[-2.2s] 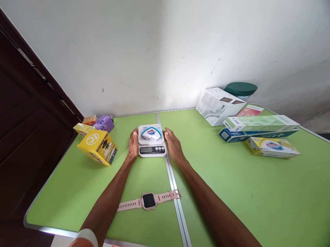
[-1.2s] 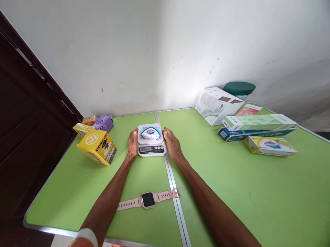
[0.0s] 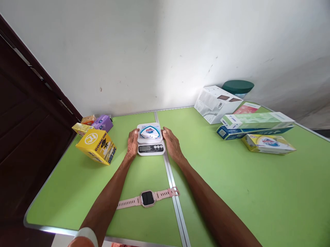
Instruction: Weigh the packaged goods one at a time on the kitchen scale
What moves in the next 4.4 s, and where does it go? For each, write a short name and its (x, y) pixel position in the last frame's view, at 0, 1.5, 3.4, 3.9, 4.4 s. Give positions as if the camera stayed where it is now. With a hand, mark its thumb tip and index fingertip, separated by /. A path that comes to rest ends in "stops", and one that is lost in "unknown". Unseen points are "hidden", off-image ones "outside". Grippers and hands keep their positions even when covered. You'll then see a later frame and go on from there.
white and blue soap box: (150, 132) (154, 131) (263, 136) stops
left hand: (135, 130)/(140, 130) (152, 137)/(148, 127) (205, 182)/(200, 161) (98, 157)/(81, 147) (101, 155)/(101, 149)
right hand: (165, 129)/(160, 127) (155, 140)/(154, 126) unknown

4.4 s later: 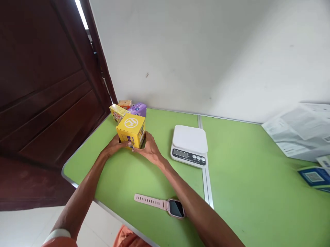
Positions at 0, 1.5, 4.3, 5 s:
yellow WATER box: (131, 131) (197, 125) stops
left hand: (134, 143)/(132, 135) (176, 124)/(185, 123) (188, 136)/(181, 124) (201, 140)/(191, 121)
right hand: (132, 150)/(137, 134) (211, 137)/(208, 127) (202, 140)/(211, 124) (196, 139)/(203, 123)

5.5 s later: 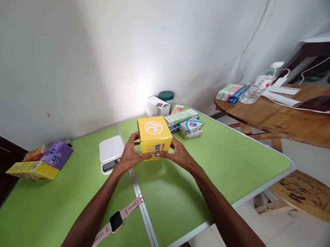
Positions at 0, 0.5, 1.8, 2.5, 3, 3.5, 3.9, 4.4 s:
yellow WATER box: (155, 137) (157, 129) (139, 132) stops
long yellow snack box: (34, 171) (34, 171) (34, 171) (34, 171) (33, 174) (42, 171) (48, 185) (89, 150)
left hand: (155, 155)/(144, 135) (161, 140)/(147, 130) (156, 163)/(152, 151) (33, 196)/(26, 195) (59, 169)/(39, 165) (19, 163)/(28, 167) (37, 192)/(45, 189) (84, 161)/(83, 154)
right hand: (153, 152)/(155, 135) (161, 140)/(162, 135) (149, 156)/(148, 143) (54, 196)/(59, 176) (63, 159)/(68, 143) (55, 168)/(58, 161) (63, 186)/(66, 178) (98, 153)/(100, 142)

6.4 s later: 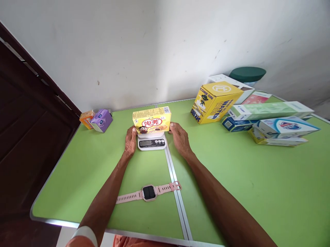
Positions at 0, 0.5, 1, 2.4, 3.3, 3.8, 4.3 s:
long yellow snack box: (152, 121) (152, 121) (152, 121) (193, 118) (292, 137) (293, 141) (293, 141)
left hand: (134, 127)/(139, 128) (134, 127)/(139, 128) (136, 127)/(138, 127) (171, 133)/(165, 123) (242, 150)/(238, 142) (266, 162)/(255, 146) (151, 152)/(151, 151)
right hand: (171, 123)/(165, 127) (172, 123)/(164, 127) (171, 123)/(164, 126) (214, 126)/(201, 125) (310, 149)/(303, 149) (321, 147)/(317, 147) (173, 150)/(169, 144)

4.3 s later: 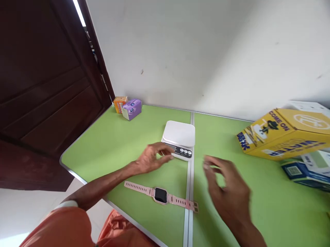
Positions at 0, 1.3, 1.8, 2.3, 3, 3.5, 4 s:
purple tissue pack: (132, 109) (133, 108) (132, 120) (130, 131) (171, 124) (189, 128) (188, 127)
small orange carton: (120, 104) (123, 103) (124, 110) (125, 119) stops
left hand: (175, 156)/(175, 155) (114, 94)/(124, 100) unknown
right hand: (206, 166)/(201, 157) (140, 102)/(137, 108) (138, 113)/(136, 120) (140, 127)/(141, 135) (179, 134)/(180, 127) (206, 138)/(203, 131) (204, 140)/(200, 132)

